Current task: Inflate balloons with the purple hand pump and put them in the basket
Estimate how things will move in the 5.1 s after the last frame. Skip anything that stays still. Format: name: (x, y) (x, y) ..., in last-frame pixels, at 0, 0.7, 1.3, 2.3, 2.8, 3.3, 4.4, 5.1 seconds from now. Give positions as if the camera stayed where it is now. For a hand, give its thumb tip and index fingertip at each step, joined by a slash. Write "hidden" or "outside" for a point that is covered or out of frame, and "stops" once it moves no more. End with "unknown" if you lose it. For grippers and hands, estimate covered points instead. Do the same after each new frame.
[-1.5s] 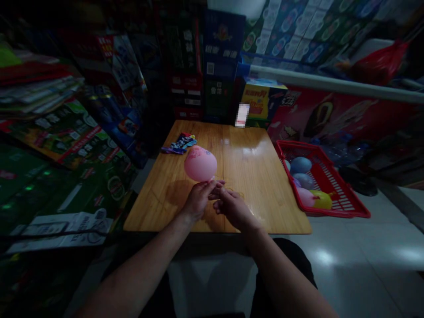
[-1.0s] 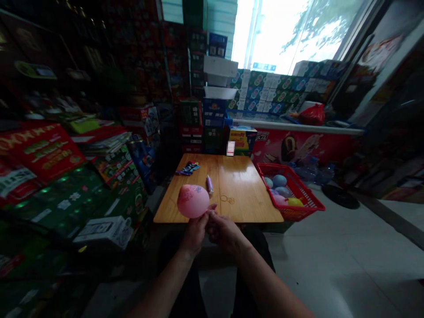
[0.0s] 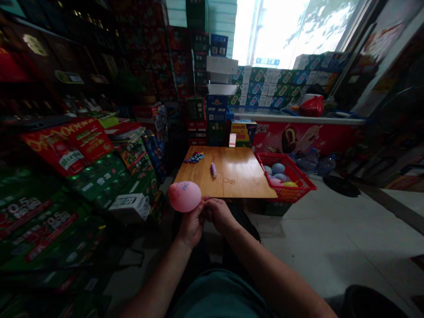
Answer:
pink printed balloon: (185, 196) (213, 211) (209, 206) (212, 195) (215, 198) (213, 197) (209, 204) (208, 191)
rubber band: hidden hidden hidden (225, 174) (218, 183) (214, 181) (213, 187) (214, 181)
left hand: (206, 203)/(208, 201) (217, 204)/(220, 194) (215, 194)/(216, 196) (212, 181)/(213, 185) (218, 183)/(219, 186) (215, 181)/(211, 182) (216, 189)/(214, 189) (212, 177)/(208, 178)
right hand: (206, 205)/(207, 207) (214, 201)/(215, 204) (217, 193)/(218, 198) (227, 174)/(228, 178) (218, 179)/(220, 184) (214, 180)/(217, 185) (213, 187)/(215, 189) (214, 176)/(219, 179)

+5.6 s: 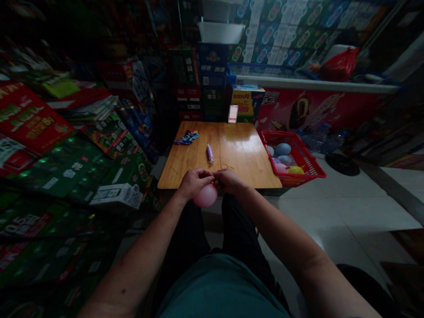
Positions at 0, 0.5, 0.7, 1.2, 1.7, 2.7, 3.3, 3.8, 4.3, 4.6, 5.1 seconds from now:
pink printed balloon: (206, 194) (203, 194) (203, 196) (207, 198) (206, 199) (217, 166) (217, 169) (217, 168) (216, 167) (214, 167) (216, 171)
rubber band: (215, 178) (212, 176) (211, 175) (210, 175) (208, 180) hidden hidden hidden hidden (224, 154) hidden
left hand: (216, 178)/(213, 177) (214, 178)/(214, 177) (214, 177)/(209, 178) (209, 176)/(212, 178) (210, 178)/(206, 177) (223, 153)/(223, 153) (223, 154)/(225, 155) (224, 156)/(224, 156) (222, 154)/(224, 155) (224, 153)/(222, 153) (221, 157)/(221, 156)
right hand: (208, 177)/(213, 176) (207, 172)/(212, 176) (207, 172)/(211, 176) (211, 171)/(210, 175) (210, 181)/(211, 182) (226, 158)/(228, 159) (223, 157)/(223, 157) stops

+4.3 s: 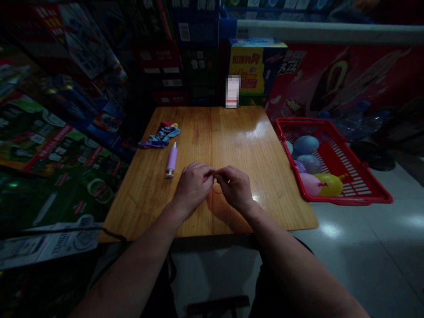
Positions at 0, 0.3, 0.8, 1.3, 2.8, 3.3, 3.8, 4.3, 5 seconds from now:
pink printed balloon: (205, 190) (203, 190) (205, 197) (207, 199) (273, 145) (297, 136) stops
left hand: (213, 175)/(217, 175) (215, 175)/(213, 173) (212, 180)/(211, 180) (215, 183)/(214, 182) (319, 149)/(299, 142) (322, 150)/(310, 136) (261, 221)/(247, 199) outside outside

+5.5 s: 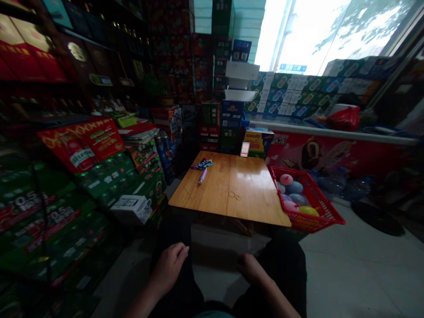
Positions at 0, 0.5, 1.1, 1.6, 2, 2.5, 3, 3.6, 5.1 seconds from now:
purple hand pump: (203, 177) (203, 177) (203, 177) (203, 177) (203, 177) hidden hidden (230, 187) (225, 188)
dark blue printed balloon: hidden hidden hidden hidden (204, 166) (200, 167) (196, 166) (210, 171) (216, 174)
left hand: (189, 247)/(185, 261) (219, 183)/(217, 188) (199, 168)/(199, 173) (202, 169)/(201, 172) (206, 166)/(210, 171) (200, 163)/(202, 166) (197, 165)/(197, 164) (213, 172)/(211, 170) (218, 175)/(218, 174)
right hand: (241, 268)/(238, 271) (231, 221)/(231, 225) (206, 170)/(205, 170) (201, 166)/(202, 168) (208, 165)/(209, 165) (209, 180)/(208, 178) unknown

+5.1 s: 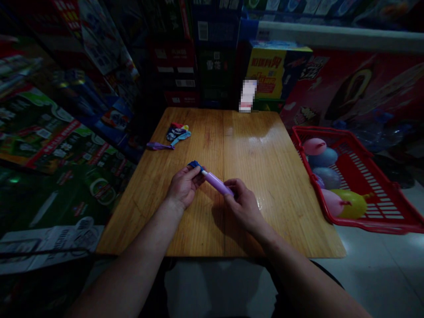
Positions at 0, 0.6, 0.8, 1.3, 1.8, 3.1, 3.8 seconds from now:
purple hand pump: (218, 185) (218, 183) (219, 183) (219, 183) (220, 183) (222, 171) (219, 173)
dark blue printed balloon: (195, 166) (197, 166) (199, 166) (196, 164) (193, 166) (177, 174) (175, 159)
left hand: (200, 168)/(198, 166) (202, 168)/(201, 168) (203, 170)/(203, 169) (205, 175)/(205, 171) (204, 179)/(205, 172) (204, 169)/(208, 160) (200, 165)/(205, 159)
right hand: (225, 193)/(224, 187) (227, 190)/(225, 188) (227, 190)/(226, 188) (227, 189)/(225, 186) (226, 191)/(225, 184) (246, 174)/(245, 171) (245, 176)/(244, 175)

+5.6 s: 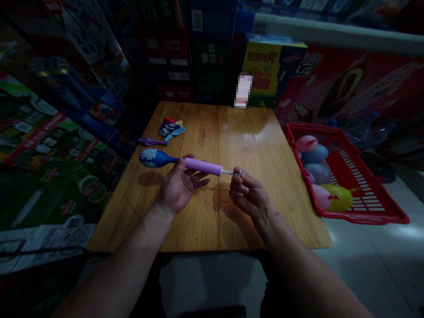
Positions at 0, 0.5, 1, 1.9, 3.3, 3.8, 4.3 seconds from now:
purple hand pump: (203, 166) (200, 164) (198, 166) (192, 163) (206, 171) (206, 172) (201, 170)
dark blue printed balloon: (154, 158) (151, 157) (148, 157) (143, 160) (153, 163) (155, 169) (147, 165)
left hand: (182, 157)/(192, 157) (179, 155)/(188, 155) (179, 157)/(188, 156) (175, 158)/(182, 156) (188, 163)/(196, 163) (186, 163)/(195, 162) (179, 162)/(189, 160)

